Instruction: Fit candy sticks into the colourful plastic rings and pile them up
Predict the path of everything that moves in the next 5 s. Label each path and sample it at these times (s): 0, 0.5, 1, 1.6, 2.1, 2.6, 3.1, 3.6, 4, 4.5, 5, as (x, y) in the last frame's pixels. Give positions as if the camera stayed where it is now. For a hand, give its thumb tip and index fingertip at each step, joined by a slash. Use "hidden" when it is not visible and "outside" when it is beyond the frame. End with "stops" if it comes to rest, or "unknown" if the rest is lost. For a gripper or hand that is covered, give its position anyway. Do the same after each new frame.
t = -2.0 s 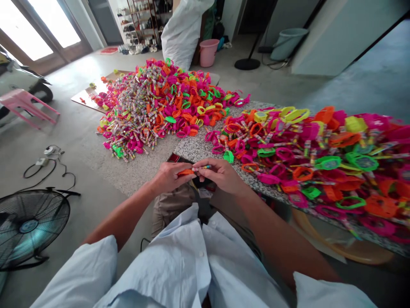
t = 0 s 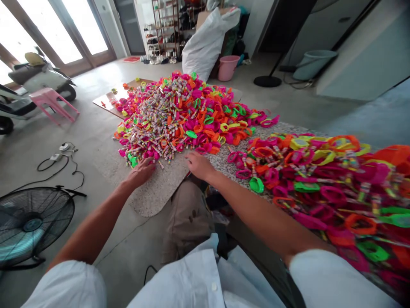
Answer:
pink plastic ring: hidden (151, 169) (157, 174) (186, 183) (200, 189) (203, 192) (206, 194) (206, 197) (253, 152) hidden hidden
candy stick: hidden hidden (177, 162) (197, 184) (216, 190) (220, 194) (222, 194) (220, 196) (269, 159) hidden hidden
left hand: (153, 169)/(157, 167) (152, 177)/(153, 175) (158, 180)/(153, 175) (192, 187)/(187, 186) (210, 194)/(202, 189) (211, 197)/(205, 192) (213, 198)/(212, 190) (214, 200)/(210, 197) (190, 178)/(188, 165) (158, 159)/(154, 157) (150, 165)/(149, 162)
right hand: (189, 160)/(186, 158) (167, 163)/(166, 158) (178, 164)/(178, 162) (199, 191)/(192, 185) (219, 193)/(208, 187) (219, 195)/(209, 191) (219, 195)/(216, 200) (220, 201)/(214, 204) (270, 166)/(264, 164) (284, 146)/(280, 142) (163, 169)/(164, 170)

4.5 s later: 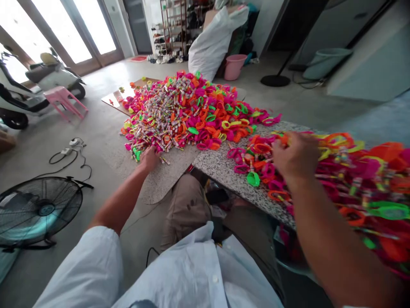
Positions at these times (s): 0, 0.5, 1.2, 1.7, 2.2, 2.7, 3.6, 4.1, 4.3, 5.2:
pink plastic ring: hidden (156, 155) (160, 160) (185, 169) (187, 171) (189, 172) (192, 177) (193, 179) (194, 180) (293, 138)
candy stick: hidden (164, 160) (185, 165) (200, 165) (203, 167) (204, 167) (207, 171) (208, 176) (210, 177) hidden
left hand: (161, 152)/(157, 151) (153, 158)/(152, 156) (157, 163)/(156, 162) (185, 175)/(183, 167) (191, 174)/(192, 170) (195, 176)/(194, 171) (201, 181)/(198, 176) (205, 184)/(200, 183) (206, 184)/(200, 185) (154, 155)/(153, 153)
right hand: (277, 140)/(274, 137) (165, 162)/(166, 163) (182, 169)/(184, 169) (194, 168)/(196, 167) (198, 169)/(199, 168) (197, 170)/(199, 169) (202, 174)/(202, 173) (203, 178)/(202, 177) (205, 180)/(205, 179) (291, 139)/(297, 131)

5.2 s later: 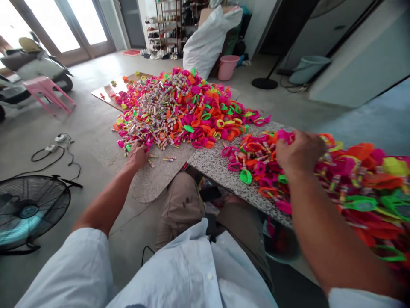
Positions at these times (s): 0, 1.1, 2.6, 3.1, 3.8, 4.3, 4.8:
pink plastic ring: hidden (161, 168) (207, 186) (206, 188) (205, 182) (214, 181) (210, 178)
candy stick: (169, 159) (179, 152) (223, 190) (226, 187) (232, 179) (224, 185) (228, 184)
left hand: (149, 152)/(148, 150) (162, 176)/(161, 171) (213, 191)/(209, 195) (213, 195)/(213, 192) (213, 191)/(208, 186) (218, 190)/(212, 182) (214, 185)/(213, 181)
right hand: (283, 138)/(288, 131) (180, 155)/(181, 156) (220, 190)/(221, 188) (222, 189)/(224, 185) (230, 181)/(224, 175) (217, 181)/(212, 180) (226, 183)/(222, 179)

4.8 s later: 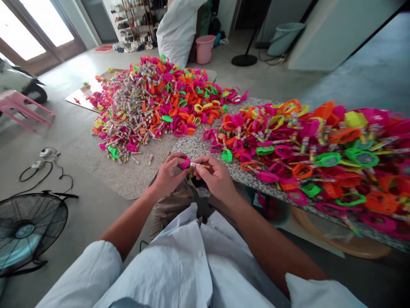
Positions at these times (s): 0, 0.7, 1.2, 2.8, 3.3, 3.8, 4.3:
pink plastic ring: (184, 163) (187, 164) (188, 169) (189, 171) (288, 106) hidden hidden
left hand: (189, 170)/(188, 167) (191, 171)/(189, 168) (191, 173)/(191, 169) (195, 173)/(194, 167) (135, 154)/(136, 148) (128, 152)/(131, 150) (132, 160)/(131, 161)
right hand: (197, 165)/(195, 162) (196, 165)/(195, 168) (194, 164)/(195, 170) (197, 160)/(194, 165) (278, 116)/(280, 113) (162, 158)/(160, 156) (150, 157)/(152, 157)

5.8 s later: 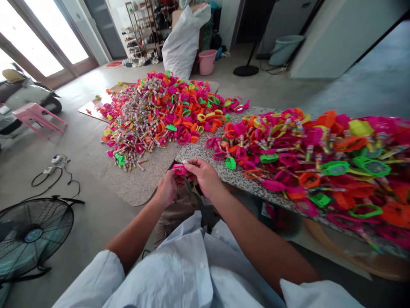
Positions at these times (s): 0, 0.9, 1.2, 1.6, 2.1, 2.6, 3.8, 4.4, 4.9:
pink plastic ring: (180, 170) (179, 181) (173, 174) (177, 173) (178, 165) (182, 168) (186, 175) (187, 176) (300, 111)
candy stick: (188, 163) (187, 169) (185, 168) (188, 172) (192, 172) (195, 172) (198, 171) (199, 171) (289, 126)
left hand: (177, 170)/(183, 173) (183, 182)/(187, 176) (172, 172)/(175, 170) (180, 174)/(181, 172) (182, 173)/(179, 173) (185, 174)/(185, 171) (191, 176)/(188, 174) (194, 177)/(190, 177) (138, 158)/(138, 154)
right hand: (183, 164)/(187, 164) (180, 169)/(183, 169) (181, 167)/(182, 170) (185, 173)/(185, 171) (188, 173)/(188, 171) (190, 172)/(189, 171) (191, 172)/(191, 171) (193, 171)/(193, 171) (287, 122)/(284, 124)

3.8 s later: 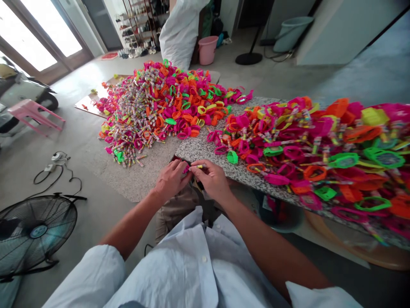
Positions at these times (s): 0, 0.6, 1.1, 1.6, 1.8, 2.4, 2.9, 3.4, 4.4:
pink plastic ring: (186, 170) (188, 172) (308, 99) (299, 104) stops
candy stick: (198, 167) (199, 166) (296, 116) hidden hidden hidden hidden hidden hidden
pink plastic ring: hidden hidden hidden hidden (130, 151) (148, 164) (176, 163) (173, 169) (176, 171)
candy stick: hidden hidden hidden hidden (141, 156) (154, 154) (181, 157) (184, 164) (189, 167)
left hand: (191, 172)/(188, 170) (194, 173)/(190, 172) (137, 154)/(136, 150) (140, 149)/(138, 152) (130, 151)/(129, 155) (147, 172)/(149, 172) (177, 171)/(180, 165) (178, 169)/(179, 168) (185, 174)/(184, 167)
right hand: (191, 168)/(191, 167) (193, 167)/(193, 167) (293, 112)/(290, 114) (164, 155)/(163, 153) (144, 157)/(144, 157) (151, 156)/(154, 158) (179, 161)/(182, 158) (184, 164)/(181, 163) (187, 169)/(183, 167)

